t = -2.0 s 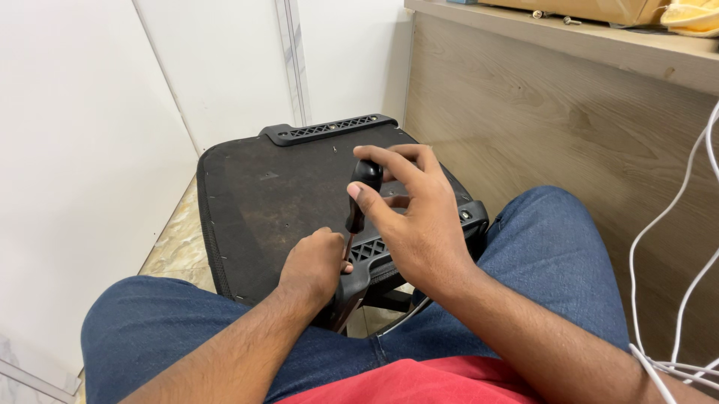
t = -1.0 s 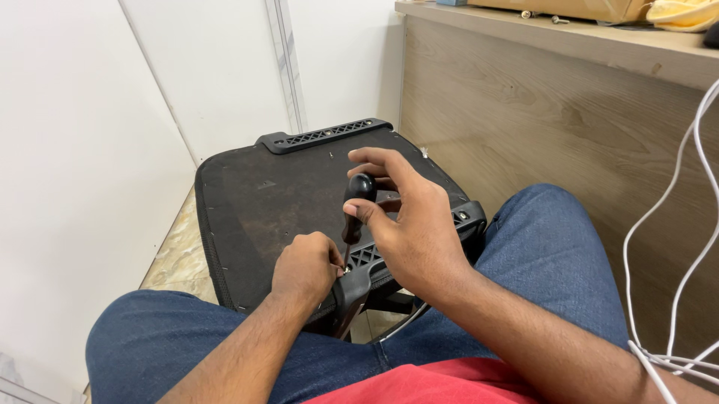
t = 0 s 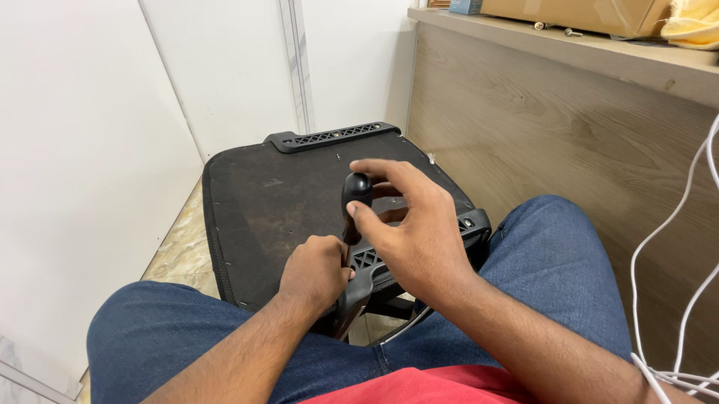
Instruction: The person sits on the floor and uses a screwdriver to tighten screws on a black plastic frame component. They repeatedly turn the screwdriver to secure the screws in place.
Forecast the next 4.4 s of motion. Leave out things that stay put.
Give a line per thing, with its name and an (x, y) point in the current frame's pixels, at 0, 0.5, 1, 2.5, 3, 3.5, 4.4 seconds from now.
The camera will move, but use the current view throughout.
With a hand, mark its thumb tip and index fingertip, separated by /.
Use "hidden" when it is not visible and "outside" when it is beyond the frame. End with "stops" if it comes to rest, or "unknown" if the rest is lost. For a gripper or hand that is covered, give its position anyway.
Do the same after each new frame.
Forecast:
left hand: (353, 274)/(345, 269) (351, 275)/(344, 270) (355, 275)/(345, 268) (350, 270)/(344, 265) (343, 264)/(340, 275) (351, 268)/(338, 277) (345, 273)/(336, 273)
right hand: (356, 208)/(353, 168) (338, 214)/(348, 182) (369, 198)/(352, 172) (381, 198)/(366, 168) (357, 202)/(350, 182) (342, 205)/(346, 179) (375, 205)/(346, 174)

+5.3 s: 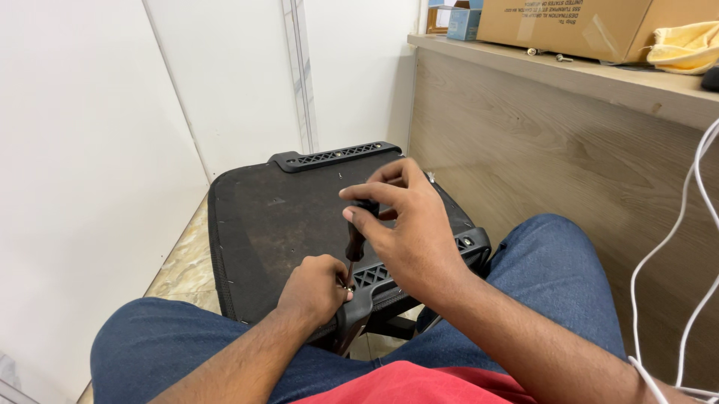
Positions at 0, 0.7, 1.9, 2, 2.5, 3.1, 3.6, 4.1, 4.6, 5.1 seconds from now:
black-handled screwdriver: (356, 242) (354, 245) (360, 249) (364, 249) (350, 229) (355, 234) (345, 232) (361, 243) (362, 244) (369, 248)
left hand: (351, 294)/(347, 285) (354, 300)/(339, 295) (354, 271)/(374, 265) (360, 270)/(374, 263) (357, 262)/(353, 256) (359, 265)/(349, 261) (357, 265)/(342, 267) (364, 277)/(353, 260) (353, 267)/(366, 231) (356, 271)/(359, 238)
right hand: (351, 214)/(347, 202) (364, 222)/(350, 198) (349, 224)/(378, 156) (353, 225)/(392, 158) (355, 253)/(373, 198) (350, 254)/(361, 213) (356, 234)/(376, 178) (360, 225)/(358, 177) (368, 228)/(358, 177) (371, 233)/(383, 178)

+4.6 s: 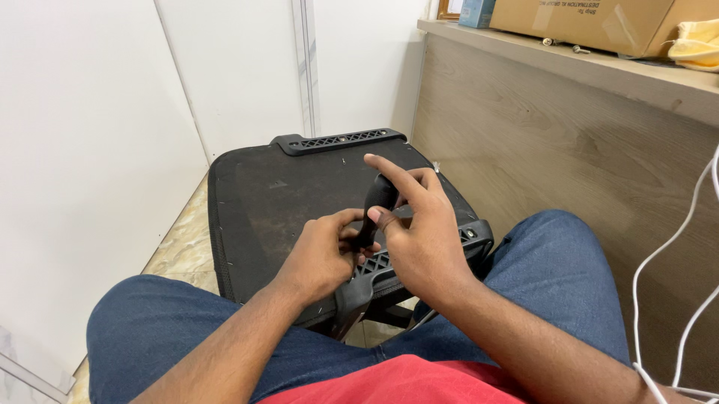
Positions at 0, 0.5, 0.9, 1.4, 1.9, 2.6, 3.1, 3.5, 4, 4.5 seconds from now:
black-handled screwdriver: (368, 230) (376, 235) (380, 239) (431, 242) (437, 247) (431, 244) (426, 244) (421, 245) (425, 258) (426, 259)
left hand: (358, 254)/(373, 217) (361, 258)/(365, 225) (357, 263)/(366, 244) (355, 273)/(353, 271) (351, 272)/(347, 279) stops
right hand: (376, 214)/(368, 160) (379, 219)/(393, 163) (393, 222)/(407, 175) (464, 204)/(478, 208) (469, 212)/(479, 226) (465, 213)/(474, 223) (459, 213)/(466, 223) (451, 209)/(458, 215) (458, 227)/(466, 241) (460, 228)/(461, 240)

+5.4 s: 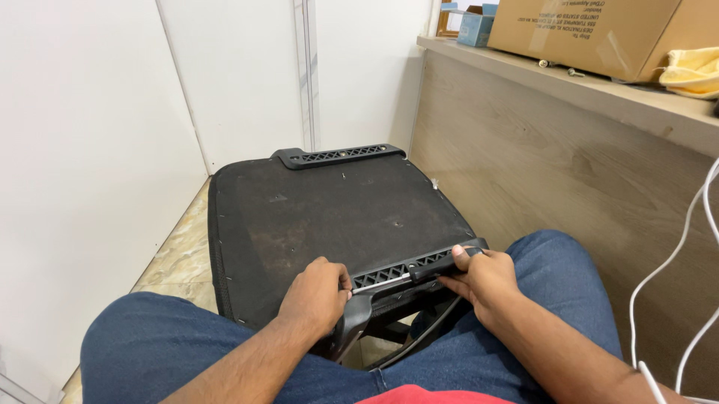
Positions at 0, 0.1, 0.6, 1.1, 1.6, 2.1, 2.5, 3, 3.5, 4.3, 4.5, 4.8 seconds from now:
right hand: (458, 248)/(452, 253) (458, 247)/(452, 253) (458, 244)/(460, 257) (459, 245)/(461, 259) (462, 251)/(457, 237) (456, 239)/(453, 240) (455, 243)/(456, 255) (461, 249)/(456, 242) (458, 253)/(454, 245) stops

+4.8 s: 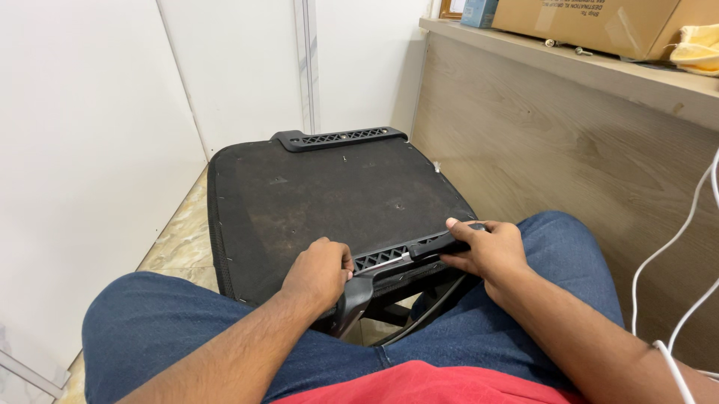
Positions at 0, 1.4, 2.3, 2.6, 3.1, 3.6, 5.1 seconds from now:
right hand: (451, 220)/(454, 231) (430, 268)/(439, 260) (455, 248)/(448, 245) (451, 239)/(445, 256) (453, 229)/(455, 265) (460, 238)/(451, 233) (454, 238)/(450, 238)

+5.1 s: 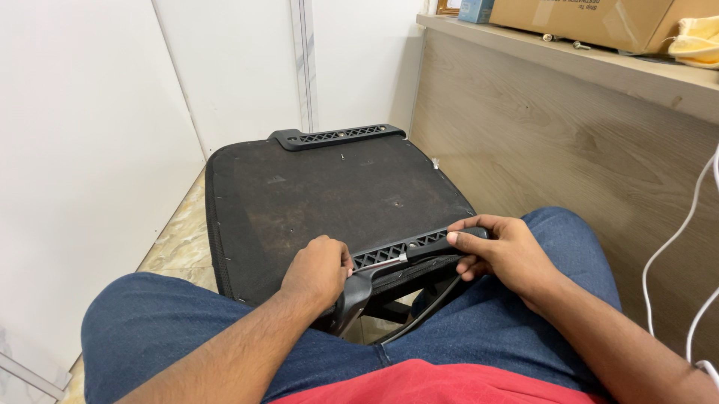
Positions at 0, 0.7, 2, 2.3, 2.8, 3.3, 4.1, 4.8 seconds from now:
right hand: (453, 235)/(449, 236) (458, 241)/(449, 227) (458, 239)/(449, 234) (455, 236)/(449, 232) (452, 232)/(449, 235) (451, 235)/(449, 236) (456, 225)/(461, 263) (458, 215)/(460, 213)

